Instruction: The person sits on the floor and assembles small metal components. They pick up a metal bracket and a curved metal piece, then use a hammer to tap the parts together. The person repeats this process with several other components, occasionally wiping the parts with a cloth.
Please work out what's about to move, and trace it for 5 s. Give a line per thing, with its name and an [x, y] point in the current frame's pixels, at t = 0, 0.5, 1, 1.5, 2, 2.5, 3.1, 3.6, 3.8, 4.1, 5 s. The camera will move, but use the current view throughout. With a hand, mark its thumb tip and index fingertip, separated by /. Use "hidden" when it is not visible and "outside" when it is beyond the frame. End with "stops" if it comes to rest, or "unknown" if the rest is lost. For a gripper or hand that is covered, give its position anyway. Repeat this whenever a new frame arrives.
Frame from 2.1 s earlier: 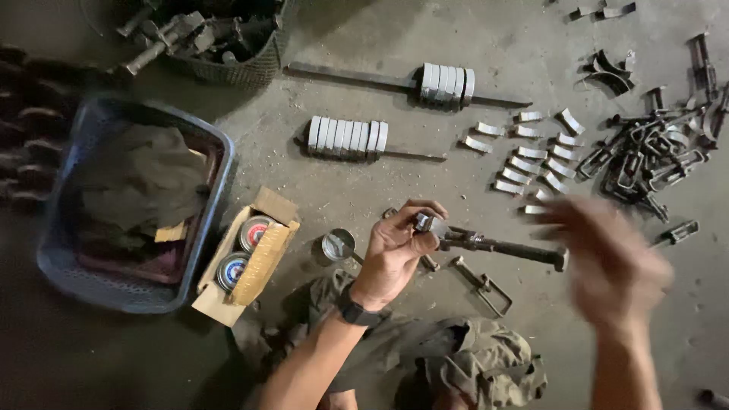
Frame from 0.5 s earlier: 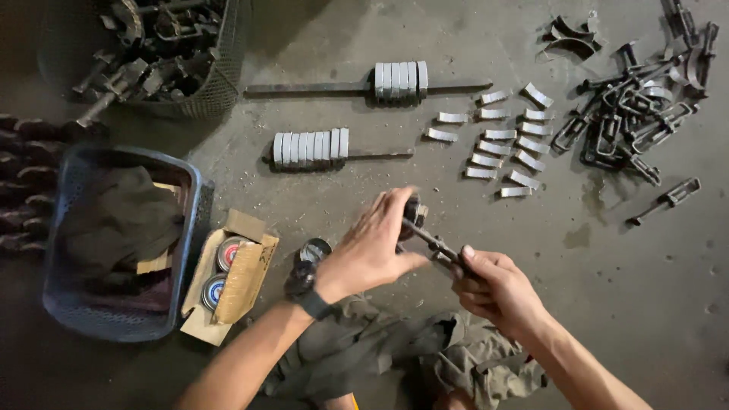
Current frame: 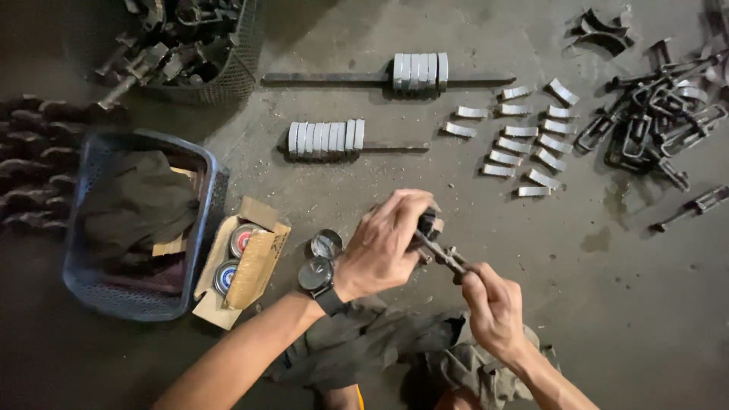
bolt clamp with brake shoe assembly: [444, 253] [435, 236] [440, 236] [382, 219] [367, 256] [382, 258] [415, 242] [437, 258] [439, 260] [428, 242] [341, 222]
steel bolt clamp with wide loop: [486, 279] [486, 279] [486, 279] [486, 279] [494, 273] [518, 290] [515, 292] [475, 281] [473, 282] [472, 270] [484, 259]
steel bolt clamp with narrow loop: [409, 249] [409, 249] [409, 249] [409, 249] [409, 249] [409, 249] [409, 249] [409, 249] [409, 249] [409, 249] [385, 214]
left hand: [415, 242]/[427, 199] [400, 224]/[428, 174] [418, 223]/[415, 179] [376, 194]/[398, 179] [360, 229]/[385, 206] [385, 225]/[410, 210] [421, 232]/[416, 211] [417, 266]/[426, 210] [414, 257]/[424, 209] [420, 228]/[432, 189] [356, 226]/[346, 197]
right hand: [468, 273]/[463, 280] [439, 266]/[443, 269] [458, 268]/[437, 293] [399, 283]/[380, 281] [498, 293]/[501, 284] [524, 269]/[535, 261] [478, 293]/[471, 283] [456, 298]/[449, 293] [454, 297]/[447, 292] [461, 277]/[449, 272] [398, 221]/[412, 201]

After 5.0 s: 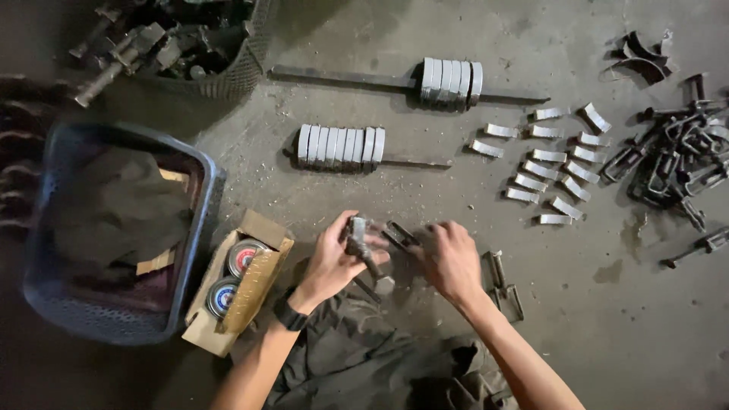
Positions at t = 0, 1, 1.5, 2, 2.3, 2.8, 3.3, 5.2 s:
bolt clamp with brake shoe assembly: [366, 251] [446, 368] [456, 375] [458, 305] [464, 293] [466, 263] [450, 269] hidden
steel bolt clamp with narrow loop: [406, 240] outside outside [515, 371] [512, 348] [488, 293] [459, 329] [437, 271]
left hand: [383, 257]/[372, 224] [416, 369]/[428, 340] [437, 393]/[454, 358] [457, 308]/[465, 276] [460, 299]/[471, 266] [439, 231]/[474, 198] [446, 287]/[464, 267] [296, 77]/[287, 79]
right hand: [417, 247]/[432, 228] outside outside [506, 383]/[494, 365] [503, 363]/[495, 342] [468, 286]/[478, 278] [472, 306]/[439, 312] [452, 283]/[452, 271]

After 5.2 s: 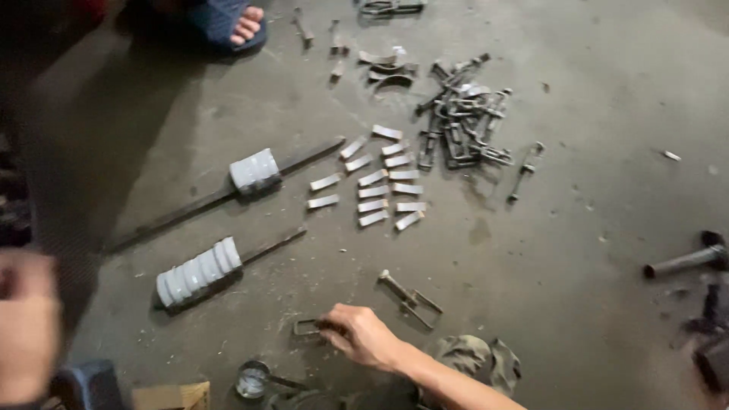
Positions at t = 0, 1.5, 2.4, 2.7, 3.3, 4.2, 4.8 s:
steel bolt clamp with narrow loop: [322, 327] [299, 362] stops
dark hex-head bolt clamp: [526, 171] [289, 309] [92, 384] [127, 378] [234, 348] [232, 376] [240, 373]
curved silver brake shoe: [232, 253] [232, 253] [273, 276] [263, 316] [292, 315] [295, 330] [297, 327]
left hand: [45, 285]/[42, 290] [300, 336]/[311, 318] [136, 398]/[117, 370] [181, 399]/[176, 354] [252, 336]/[262, 322] [244, 346]/[254, 332] [241, 359]/[252, 327]
right hand: [326, 336]/[321, 325] [294, 289]/[285, 272] [272, 321]/[276, 324] [277, 367]/[277, 360] [231, 350]/[217, 336] [233, 370]/[219, 367] [254, 375]/[215, 343]

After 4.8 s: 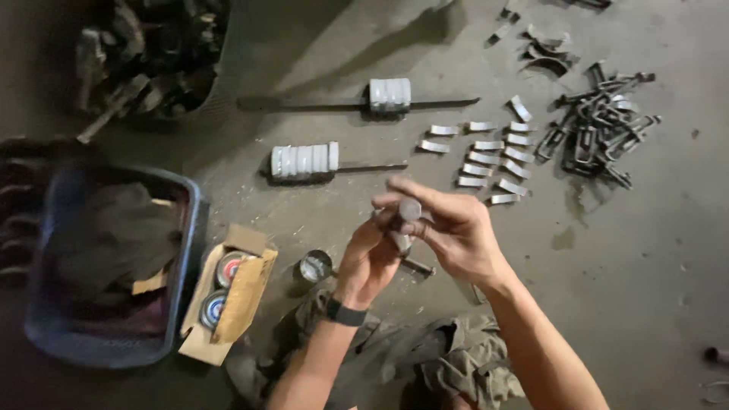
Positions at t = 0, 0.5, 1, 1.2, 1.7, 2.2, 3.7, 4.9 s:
dark hex-head bolt clamp: [406, 219] [397, 227] [400, 203] [404, 206] [451, 252] [451, 237] [323, 212] [384, 191]
curved silver brake shoe: [400, 240] [386, 235] [381, 223] [369, 219] [374, 229] [377, 222] [325, 235] [376, 229]
small curved brake lining: [503, 198] [500, 192] [437, 249] [422, 238] [405, 227] [402, 220] [327, 235] hidden
curved dark steel strip: hidden hidden hidden hidden hidden hidden [561, 48] [381, 230]
left hand: [376, 225]/[391, 208] [368, 229]/[378, 223] [358, 221]/[370, 214] [355, 227]/[374, 211] [379, 243]/[388, 219] [382, 232]/[392, 218] [319, 206]/[328, 208] [347, 217]/[362, 208]
right hand: [402, 232]/[398, 186] [490, 216]/[488, 186] [454, 269]/[464, 276] [436, 260]/[446, 260] [413, 258]/[419, 239] [419, 252]/[431, 239] [568, 67]/[573, 50] [391, 252]/[400, 228]

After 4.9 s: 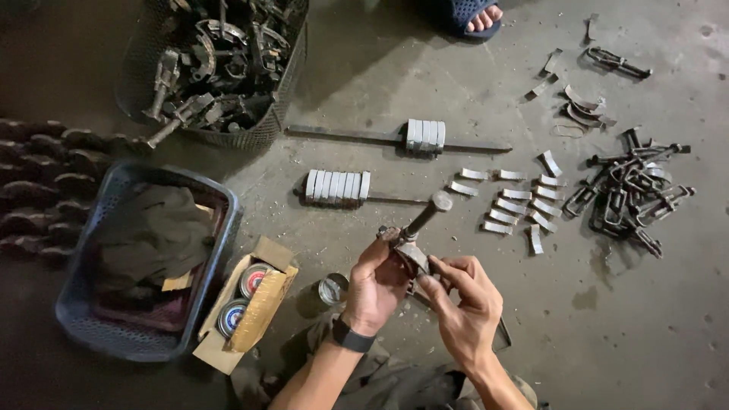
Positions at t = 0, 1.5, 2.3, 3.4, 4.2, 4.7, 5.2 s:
dark hex-head bolt clamp: [419, 222] [315, 282] [312, 288] [410, 223] [433, 237] [431, 242] [431, 253]
curved dark steel strip: [413, 259] hidden hidden [404, 249] [406, 259] [412, 269] [420, 275]
curved grey steel strip: hidden hidden [660, 187] [446, 270] [387, 241] [393, 239] [393, 243]
pile of dark bolt clamps: [632, 194] [641, 215] [644, 188] [609, 180] stops
left hand: [381, 242]/[396, 236] [315, 268]/[318, 275] [311, 269]/[317, 276] [379, 240]/[387, 234] [382, 250]/[396, 242] [387, 249]/[406, 239] [395, 256]/[411, 243]
right hand: [422, 281]/[433, 259] [620, 170]/[646, 165] [642, 193]/[662, 180] [459, 286]/[470, 270] [404, 261]/[418, 254] [422, 260]/[426, 206] [410, 258]/[424, 231]

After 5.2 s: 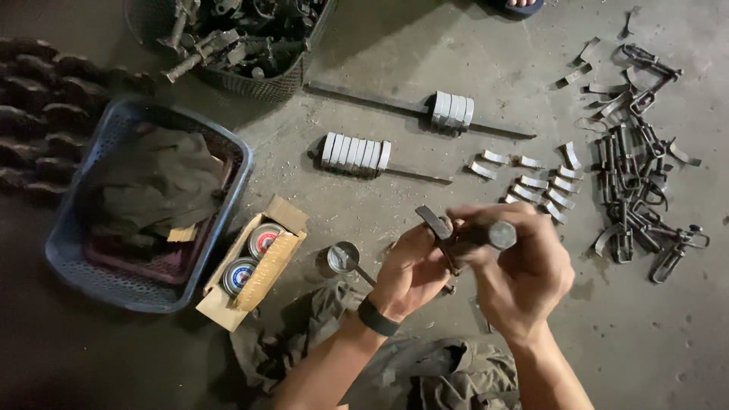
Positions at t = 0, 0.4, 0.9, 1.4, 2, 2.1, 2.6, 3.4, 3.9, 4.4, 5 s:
dark hex-head bolt clamp: [475, 237] [483, 225] [494, 231] [494, 230] [492, 249] [483, 250] [489, 273] [481, 280] [479, 285] [463, 266] [466, 276]
curved silver brake shoe: [444, 246] [443, 237] [444, 238] [444, 239] [451, 252] [449, 254] [443, 246] [451, 263] [461, 266] [440, 249] [442, 260]
curved grey steel strip: [434, 222] [428, 217] [433, 219] [435, 221] [443, 231] [441, 234] [438, 233] [452, 261] [466, 264] [447, 248] [451, 264]
left hand: [426, 235]/[443, 223] [424, 228]/[438, 217] [429, 229]/[444, 217] [425, 227]/[443, 218] [432, 237]/[451, 224] [427, 238]/[447, 229] [427, 241]/[448, 225] [468, 279]/[466, 257] [479, 283]/[475, 262] [434, 268]/[441, 235] [448, 274]/[455, 222]
right hand: [469, 242]/[483, 214] [450, 260]/[467, 237] [463, 253]/[470, 248] [459, 260]/[477, 259] [492, 251]/[513, 234] [482, 252]/[495, 215] [477, 271]/[487, 256] [504, 294]/[518, 323] [494, 305]/[508, 332] [485, 285]/[489, 284] [478, 302]/[472, 323]

